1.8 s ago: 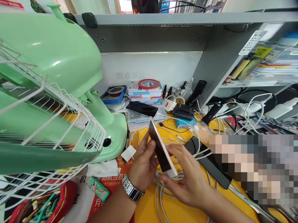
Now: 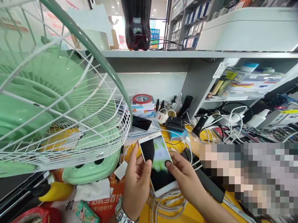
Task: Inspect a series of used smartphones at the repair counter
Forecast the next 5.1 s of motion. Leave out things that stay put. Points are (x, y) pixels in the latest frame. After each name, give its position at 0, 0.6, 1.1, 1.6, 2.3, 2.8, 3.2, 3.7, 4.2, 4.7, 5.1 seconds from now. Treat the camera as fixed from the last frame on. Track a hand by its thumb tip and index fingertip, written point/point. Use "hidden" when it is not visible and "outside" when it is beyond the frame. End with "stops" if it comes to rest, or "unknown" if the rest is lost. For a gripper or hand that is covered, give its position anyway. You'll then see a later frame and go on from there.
silver-backed Xiaomi smartphone: (158, 163) (164, 168) (163, 161) (162, 162) (162, 160) (162, 160) (162, 160) (163, 160) stops
left hand: (150, 160)/(137, 144) (144, 160)/(156, 155) (148, 173)/(156, 155) (147, 171)/(156, 156) (146, 169)/(155, 154) (146, 169)/(155, 152) (147, 169)/(157, 154) (149, 172)/(156, 154) (153, 177)/(157, 155) (154, 177)/(157, 155) (163, 184)/(158, 156)
right hand: (165, 161)/(160, 155) (179, 161)/(170, 161) (185, 166)/(170, 155) (183, 168)/(168, 156) (181, 168)/(167, 154) (180, 167)/(167, 154) (180, 166)/(168, 154) (184, 165)/(169, 154) (185, 162)/(171, 155) (185, 161)/(170, 155) (183, 156)/(172, 154)

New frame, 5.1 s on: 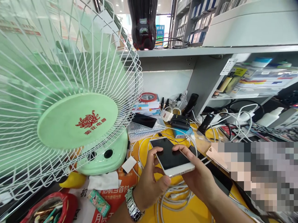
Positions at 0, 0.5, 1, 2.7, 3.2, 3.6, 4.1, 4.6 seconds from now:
silver-backed Xiaomi smartphone: (170, 157) (164, 151) (160, 168) hidden hidden hidden hidden hidden
left hand: (169, 177)/(163, 152) (165, 161)/(148, 141) (162, 161)/(163, 147) unknown
right hand: (188, 153)/(177, 151) (173, 159)/(176, 140) (168, 182)/(162, 169) (174, 156)/(171, 154) (175, 158)/(172, 156) stops

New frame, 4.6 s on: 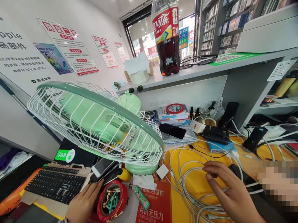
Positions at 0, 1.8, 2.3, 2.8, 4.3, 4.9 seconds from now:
white smartphone: (103, 165) hidden hidden hidden (188, 169) (189, 169)
right hand: (207, 175)/(204, 172) (221, 173)/(214, 168) outside (224, 180)/(231, 158) (199, 163)/(191, 162) (199, 163)/(191, 160)

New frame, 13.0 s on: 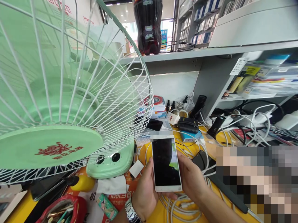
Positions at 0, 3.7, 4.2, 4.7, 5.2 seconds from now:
left hand: (155, 157)/(167, 153) (156, 160)/(170, 155) (155, 158)/(173, 160) (156, 159)/(171, 159) (157, 160)/(170, 161)

